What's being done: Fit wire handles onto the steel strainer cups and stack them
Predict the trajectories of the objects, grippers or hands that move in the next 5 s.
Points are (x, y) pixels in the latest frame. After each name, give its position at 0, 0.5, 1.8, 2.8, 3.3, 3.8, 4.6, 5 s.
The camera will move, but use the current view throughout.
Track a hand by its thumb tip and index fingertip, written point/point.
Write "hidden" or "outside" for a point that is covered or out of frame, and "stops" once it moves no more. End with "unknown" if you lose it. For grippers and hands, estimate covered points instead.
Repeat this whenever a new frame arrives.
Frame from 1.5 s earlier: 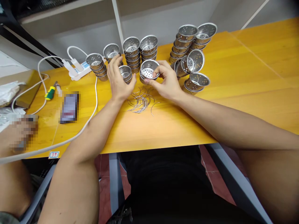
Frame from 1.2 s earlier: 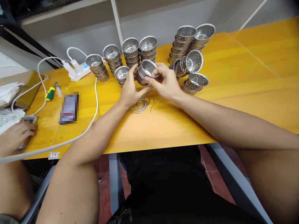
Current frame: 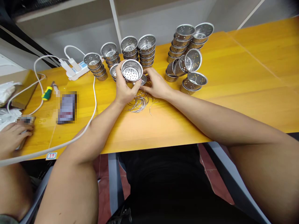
perforated steel strainer cup: (132, 72) (131, 71) (133, 76) (140, 77) (142, 81) (140, 81) (141, 81) (139, 78)
left hand: (139, 81)/(125, 61) (139, 81)/(125, 61) (144, 85)/(131, 66) (147, 90)/(137, 67) (150, 96)/(142, 70) (149, 94)/(143, 73) (149, 92)/(143, 71) (146, 89)/(138, 68)
right hand: (139, 88)/(139, 75) (146, 100)/(144, 100) (146, 79)/(148, 77) (144, 76)/(147, 74) (142, 76)/(146, 74) unknown

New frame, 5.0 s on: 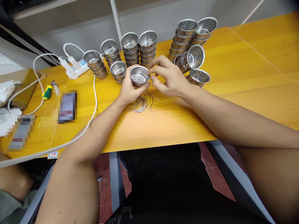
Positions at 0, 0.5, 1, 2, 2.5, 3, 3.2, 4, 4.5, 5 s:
perforated steel strainer cup: (139, 76) (141, 77) (149, 84) (167, 84) (175, 84) (175, 84) (175, 84) hidden hidden hidden
perforated steel strainer cup: (145, 77) (145, 77) (145, 77) (140, 78) (141, 76) (142, 74) (139, 72) (141, 79) (140, 79) (143, 80)
left hand: (147, 87)/(138, 65) (147, 90)/(141, 67) (150, 97)/(146, 70) (144, 85)/(140, 81) unknown
right hand: (146, 84)/(144, 79) (144, 91)/(140, 81) (147, 97)/(138, 75) (151, 90)/(150, 88) (146, 97)/(145, 95) (145, 98)/(145, 98) (145, 97)/(144, 98) (147, 70)/(146, 67) (144, 74)/(144, 69) (147, 73)/(150, 72)

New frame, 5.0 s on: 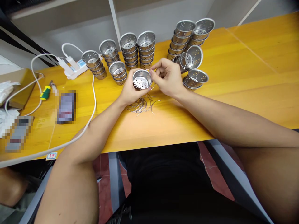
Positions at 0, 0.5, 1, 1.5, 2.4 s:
left hand: (148, 93)/(142, 71) (148, 93)/(142, 70) (150, 99)/(145, 70) (149, 92)/(146, 74) (150, 93)/(146, 73)

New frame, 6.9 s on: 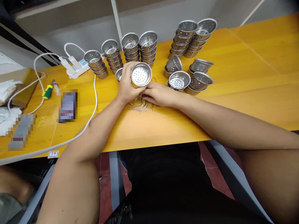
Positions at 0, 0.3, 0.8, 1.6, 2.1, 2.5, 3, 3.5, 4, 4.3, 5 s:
perforated steel strainer cup: (141, 75) (139, 74) (136, 72) (134, 70) (138, 75) (140, 77) (143, 79) (146, 82) (147, 84) (140, 81) (143, 80)
curved wire handle: hidden hidden hidden (149, 83) (152, 80) (151, 78) (152, 76) (150, 77) (150, 77) (148, 80) (149, 79)
left hand: (149, 86)/(138, 64) (148, 83)/(136, 64) (147, 80)/(133, 63) (142, 83)/(128, 58) (145, 85)/(134, 64) (148, 88)/(139, 66) (152, 93)/(144, 68) (153, 97)/(147, 71) (156, 101)/(150, 73) (149, 91)/(146, 75) (152, 90)/(146, 72)
right hand: (142, 99)/(139, 96) (143, 96)/(142, 97) (143, 93)/(141, 94) (149, 83)/(146, 81) (152, 71)/(152, 72) (149, 74)/(148, 72) (145, 74)/(148, 73) (145, 73)/(145, 75) (146, 72)/(147, 74) (147, 80)/(147, 79) (144, 85)/(151, 80)

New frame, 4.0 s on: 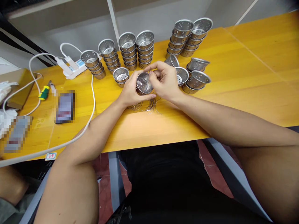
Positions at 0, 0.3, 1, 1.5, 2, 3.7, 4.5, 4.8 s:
perforated steel strainer cup: (144, 83) (137, 81) (139, 80) (139, 80) (139, 79) (183, 69) (179, 72) (179, 72)
left hand: (153, 100)/(147, 73) (147, 91)/(143, 75) (149, 90)/(144, 72) (148, 89)/(143, 72) (148, 89)/(142, 70) (132, 76)/(119, 62) (130, 78)/(118, 65) (131, 78)/(118, 66)
right hand: (142, 72)/(144, 74) (143, 80)/(144, 79) (141, 85)/(148, 80) (140, 85)/(148, 80) (141, 80)/(144, 75) (177, 81)/(174, 65) (153, 99)/(151, 91) (149, 105)/(150, 100)

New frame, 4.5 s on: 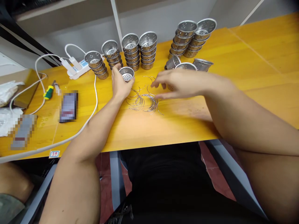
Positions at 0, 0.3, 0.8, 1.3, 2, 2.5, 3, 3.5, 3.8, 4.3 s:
perforated steel strainer cup: (127, 75) (126, 74) (127, 75) (127, 74) (128, 74) (129, 74) (127, 73) (127, 74) (136, 77) (149, 89)
curved wire handle: hidden hidden hidden hidden (139, 97) (140, 95) (141, 90) (144, 85) (153, 73) (154, 73)
left hand: (133, 78)/(121, 65) (134, 78)/(121, 66) (133, 81)/(123, 71) (133, 79)/(126, 70) (137, 79)/(127, 70) (139, 79)/(128, 69) (138, 78)/(125, 68) (138, 78)/(125, 68) (149, 86)/(136, 66) (154, 102)/(153, 81)
right hand: (156, 99)/(154, 92) (152, 105)/(153, 100) (151, 97)/(151, 96) (139, 99)/(136, 98) (140, 98)/(140, 98) (137, 96)/(141, 93) (138, 87)/(141, 86) (141, 80)/(144, 81) (151, 67)/(150, 68) (151, 67)/(150, 66)

